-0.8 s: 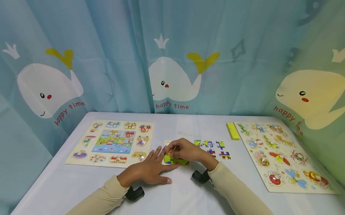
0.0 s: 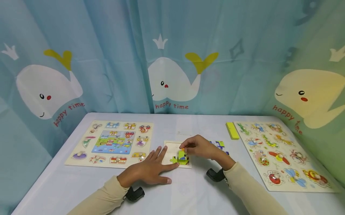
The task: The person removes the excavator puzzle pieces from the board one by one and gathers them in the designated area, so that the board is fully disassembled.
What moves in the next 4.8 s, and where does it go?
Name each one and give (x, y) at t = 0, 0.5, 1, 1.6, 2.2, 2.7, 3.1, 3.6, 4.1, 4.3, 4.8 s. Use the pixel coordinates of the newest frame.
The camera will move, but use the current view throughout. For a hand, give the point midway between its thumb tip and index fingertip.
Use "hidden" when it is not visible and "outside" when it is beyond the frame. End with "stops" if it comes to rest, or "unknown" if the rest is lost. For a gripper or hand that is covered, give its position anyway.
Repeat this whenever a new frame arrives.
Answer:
green jigsaw piece with blue patch: (182, 156) (197, 157) (201, 162) stops
green jigsaw piece with side tabs: (175, 160) (175, 160) (175, 160) (175, 160) (175, 160) (175, 160) (175, 160) (177, 159) (177, 158) (179, 158) (191, 155)
right hand: (189, 150) (203, 152) (207, 157) (207, 158) (200, 150) (188, 152) (186, 156) (185, 156) (185, 154) (186, 154) (198, 151)

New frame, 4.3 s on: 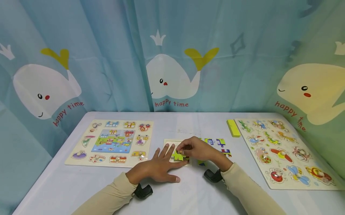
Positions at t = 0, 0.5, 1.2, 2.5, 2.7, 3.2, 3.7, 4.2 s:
green jigsaw piece with side tabs: (178, 156) (191, 154) (210, 160) (211, 163) stops
right hand: (187, 153) (198, 150) (216, 156) (204, 151) (198, 152) (192, 153) stops

